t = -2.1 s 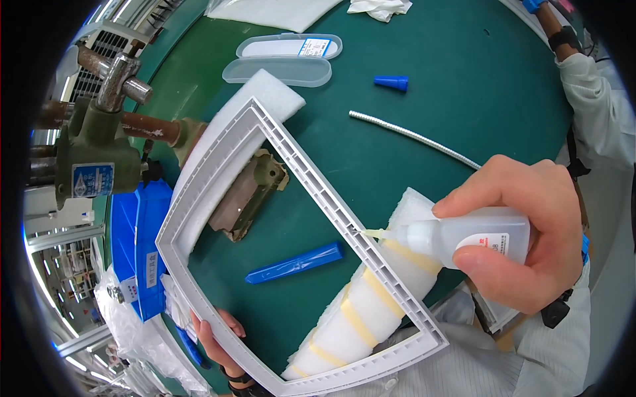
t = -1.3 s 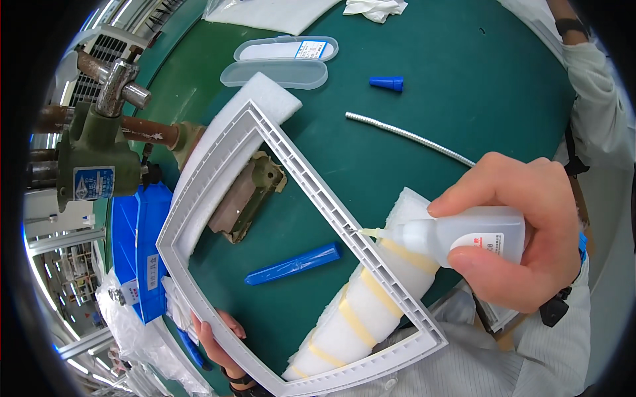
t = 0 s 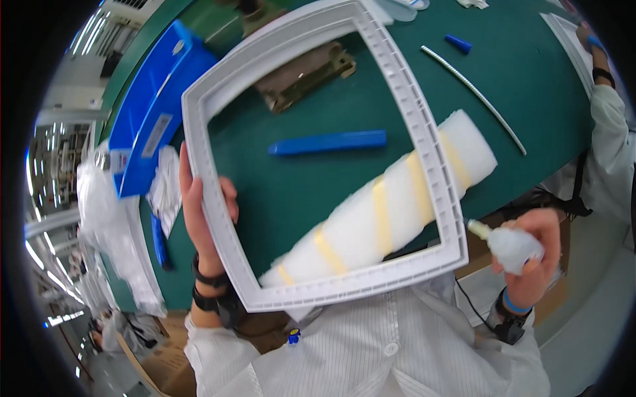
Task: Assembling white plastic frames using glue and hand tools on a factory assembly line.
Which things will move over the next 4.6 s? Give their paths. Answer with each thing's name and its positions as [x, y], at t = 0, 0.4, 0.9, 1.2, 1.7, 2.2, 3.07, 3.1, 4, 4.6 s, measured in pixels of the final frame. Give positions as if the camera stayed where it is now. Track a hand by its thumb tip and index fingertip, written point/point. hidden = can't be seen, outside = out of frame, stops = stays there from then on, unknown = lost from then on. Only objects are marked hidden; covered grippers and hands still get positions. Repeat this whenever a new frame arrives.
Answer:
white plastic frame: [320, 159] [325, 172] [318, 171] [318, 173] [319, 177] [319, 177] [317, 176] [316, 175] [310, 157] [310, 157]
small glue bottle with nozzle: [511, 246] [439, 301] [443, 294] [444, 304] [439, 314] [437, 321] [437, 315] [438, 313] [343, 213] [176, 194]
left hand: [194, 178]/[192, 145] [202, 174]/[201, 138] [205, 171]/[203, 136] [206, 172]/[203, 137] [205, 174]/[203, 138] [205, 175]/[203, 138] [204, 174]/[201, 137] [202, 174]/[201, 138] [184, 178]/[198, 152] [189, 224]/[172, 181]
right hand: [526, 261]/[511, 220] [443, 314]/[442, 279] [444, 304]/[441, 273] [446, 311]/[444, 282] [438, 321]/[437, 294] [435, 327]/[434, 298] [435, 322]/[433, 294] [437, 321]/[435, 294] [354, 245]/[341, 199] [169, 208]/[182, 180]

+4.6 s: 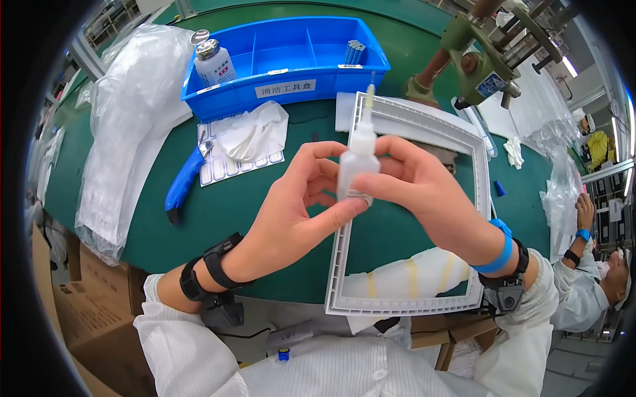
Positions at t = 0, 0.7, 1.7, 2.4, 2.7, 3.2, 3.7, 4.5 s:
white plastic frame: [412, 210] [415, 216] [377, 271] [396, 268] stops
small glue bottle with nozzle: [359, 169] [463, 196] [490, 311] [487, 302] [487, 303] [498, 307] [498, 307] [492, 307]
left hand: [360, 204]/[347, 152] [359, 197]/[340, 164] [348, 190]/[365, 174] [353, 181]/[375, 168] [349, 177]/[372, 166] [349, 176]/[371, 164] unknown
right hand: [366, 179]/[358, 161] [469, 203]/[457, 177] [497, 318]/[493, 298] [489, 306]/[489, 290] [487, 309]/[490, 292] [491, 315]/[502, 293] [492, 315]/[502, 295] [490, 318]/[493, 298]

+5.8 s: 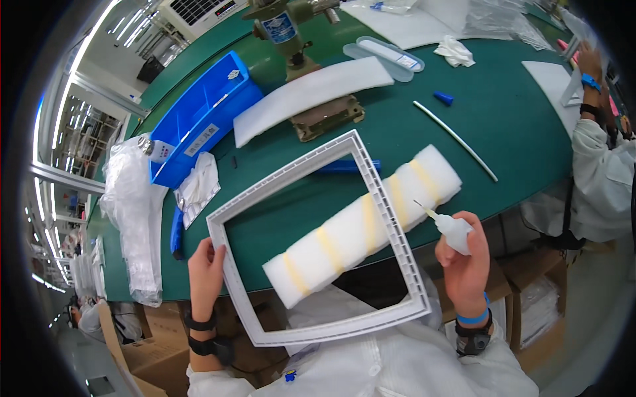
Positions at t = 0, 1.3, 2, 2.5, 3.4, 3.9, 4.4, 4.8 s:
white plastic frame: [318, 246] [320, 241] [321, 239] [320, 245] [321, 244] [321, 244] [324, 255] [330, 253]
small glue bottle with nozzle: [453, 231] [454, 246] [453, 255] [448, 259] [448, 261] [458, 251] [465, 140] [452, 67]
left hand: [222, 247]/[218, 241] [293, 146]/[304, 127] [291, 148]/[298, 132] [289, 148]/[296, 133] [290, 147]/[298, 132] [291, 147]/[299, 133] [299, 151]/[308, 138] [306, 146]/[311, 136]
right hand: [476, 229]/[452, 219] [460, 247]/[454, 232] [446, 268]/[452, 239] [446, 276]/[449, 244] [444, 276]/[450, 243] [451, 263]/[458, 234] [464, 146]/[457, 133] [446, 75]/[453, 68]

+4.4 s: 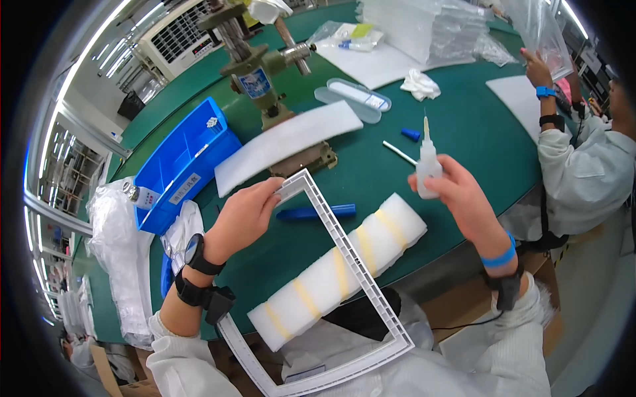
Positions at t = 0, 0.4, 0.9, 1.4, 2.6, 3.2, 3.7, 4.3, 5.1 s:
white plastic frame: [308, 293] [314, 289] [314, 271] [320, 282] [394, 282] [391, 277] [423, 290] [489, 178] [507, 158]
small glue bottle with nozzle: [428, 173] [415, 99] [409, 110] stops
white foam roll with yellow tape: [341, 271] [341, 271] [341, 271] [341, 271] [341, 271] [341, 271] [341, 271] [383, 249] [351, 242]
left hand: [276, 198]/[284, 185] [282, 192]/[287, 182] [262, 184]/[262, 184] [279, 184]/[278, 182] [243, 238]/[284, 184] [259, 233]/[294, 184] [280, 220]/[312, 192] [363, 327]/[372, 312] [303, 285]/[334, 273]
right hand: [428, 179]/[421, 166] [409, 108]/[416, 100] [432, 117]/[441, 103] [447, 299]/[455, 267] [506, 229]/[491, 229] [534, 229]/[521, 228] [533, 230]/[518, 231] [555, 208]/[547, 208] [556, 182]/[552, 181]

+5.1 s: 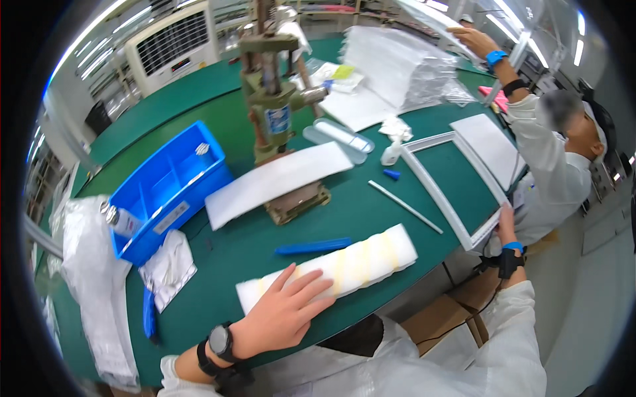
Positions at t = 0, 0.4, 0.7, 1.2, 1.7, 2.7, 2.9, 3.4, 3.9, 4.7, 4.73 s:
white plastic frame: [457, 187] [447, 182] [492, 136] stops
white foam roll with yellow tape: [333, 274] [312, 287] [319, 276] [317, 275] [331, 251] [326, 257] [327, 250] [316, 279] [323, 282] stops
blue stick-shaped tool: [313, 246] [313, 246] [313, 246] [313, 246] [313, 246] [313, 246] [313, 246] [313, 246] [313, 246] [319, 208] [341, 194]
white frame in clear plastic bag: hidden hidden hidden hidden hidden hidden hidden [106, 387] [290, 360] [320, 346] [319, 346]
left hand: [302, 318]/[333, 301] [316, 308]/[325, 284] [177, 297]/[172, 278] unknown
right hand: [503, 201]/[500, 201] [479, 223]/[475, 210] [397, 242]/[390, 235] [391, 234]/[384, 229] [389, 221]/[386, 222] [390, 226]/[384, 222] [389, 222]/[383, 221] [407, 272]/[387, 256] [425, 220]/[422, 216] [334, 225]/[334, 204] [354, 213]/[354, 193]

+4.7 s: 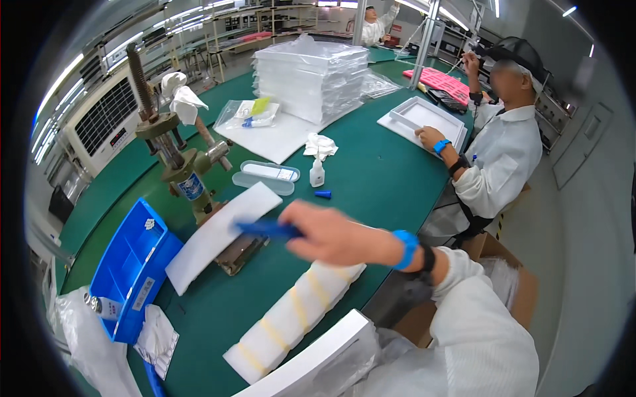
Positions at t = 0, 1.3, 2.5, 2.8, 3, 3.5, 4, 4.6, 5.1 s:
blue stick-shaped tool: [278, 230] [419, 148] [418, 151] [419, 151] [419, 151] [417, 151] [415, 150] [413, 149] [407, 218]
white frame in clear plastic bag: [318, 369] [336, 365] [332, 365] [332, 362] [327, 361] [323, 357] [314, 352] [317, 353] [310, 376]
left hand: outside/[254, 394] [259, 377]/[248, 368] [257, 374]/[247, 366] [257, 372]/[247, 364] [256, 371]/[247, 363] [255, 367]/[247, 359] [253, 364]/[245, 357] [254, 368]/[246, 361] outside
right hand: [297, 243]/[293, 224] [422, 141]/[415, 142] [422, 140]/[413, 142] [421, 140]/[412, 142] [420, 141]/[411, 143] [418, 143]/[411, 143] [417, 142]/[408, 143] [416, 141]/[407, 141] [400, 208]/[384, 213]

